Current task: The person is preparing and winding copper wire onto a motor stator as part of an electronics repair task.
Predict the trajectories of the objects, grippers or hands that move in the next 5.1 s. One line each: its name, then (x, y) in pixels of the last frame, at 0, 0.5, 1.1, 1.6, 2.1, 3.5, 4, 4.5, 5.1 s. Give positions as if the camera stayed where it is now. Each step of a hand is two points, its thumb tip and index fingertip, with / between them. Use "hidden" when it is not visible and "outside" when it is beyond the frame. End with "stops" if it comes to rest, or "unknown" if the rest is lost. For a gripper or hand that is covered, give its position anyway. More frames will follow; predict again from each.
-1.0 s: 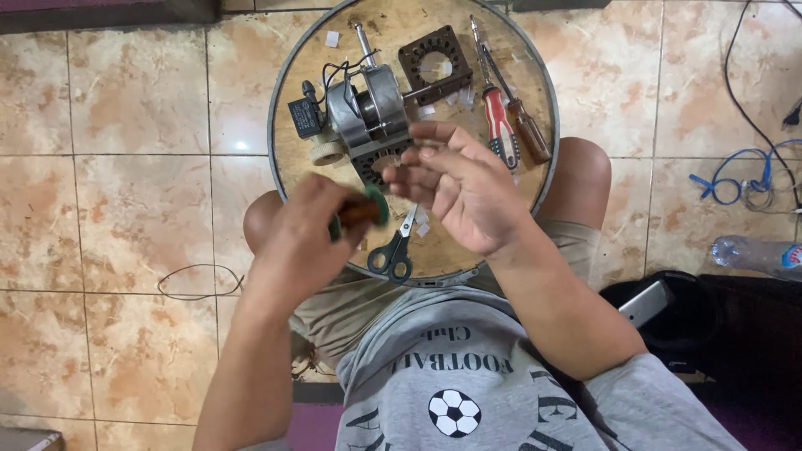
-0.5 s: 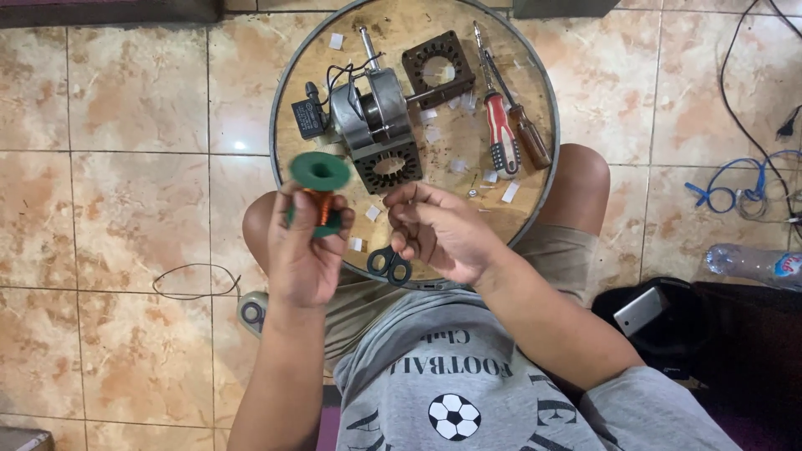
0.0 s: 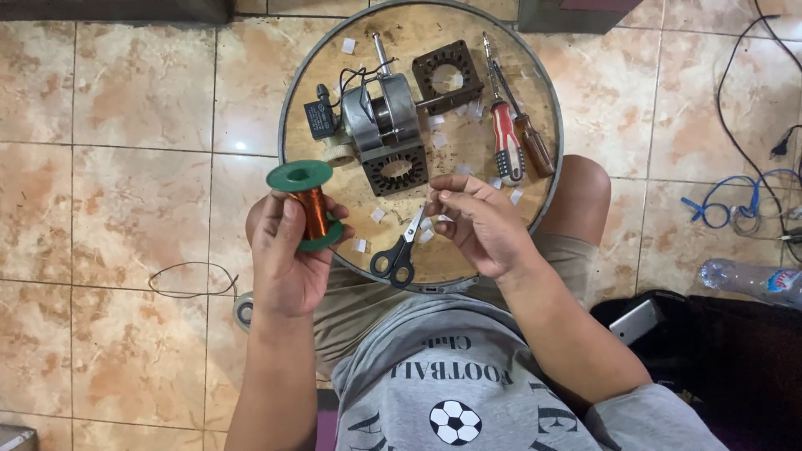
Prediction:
green spool of copper wire: (311, 208) (356, 257) (373, 303) (334, 241) (356, 219) (349, 197) stops
left hand: (289, 203)/(303, 185) (343, 259)/(348, 233) (379, 311)/(383, 290) (345, 244)/(325, 237) (342, 216)/(341, 190) (350, 202)/(348, 189) stops
right hand: (441, 196)/(433, 182) (368, 286)/(370, 206) (391, 262)/(384, 254) (384, 263)/(377, 263) (414, 202)/(428, 227) (409, 193)/(408, 192) (401, 194)/(402, 189) (404, 171)/(401, 178) (381, 171)/(380, 179)

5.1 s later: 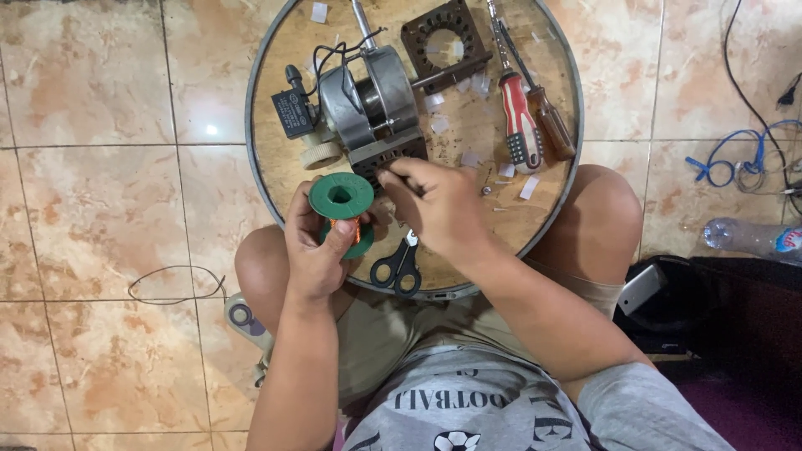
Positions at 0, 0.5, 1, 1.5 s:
green spool of copper wire: (345, 217) (349, 230) (338, 235) (346, 239)
left hand: (350, 218)/(341, 199) (353, 238)/(342, 213) (337, 239)/(325, 216) (345, 242)/(335, 222)
right hand: (379, 179)/(379, 189) (433, 176)/(430, 180) (417, 194)/(401, 182) (421, 194)/(404, 183)

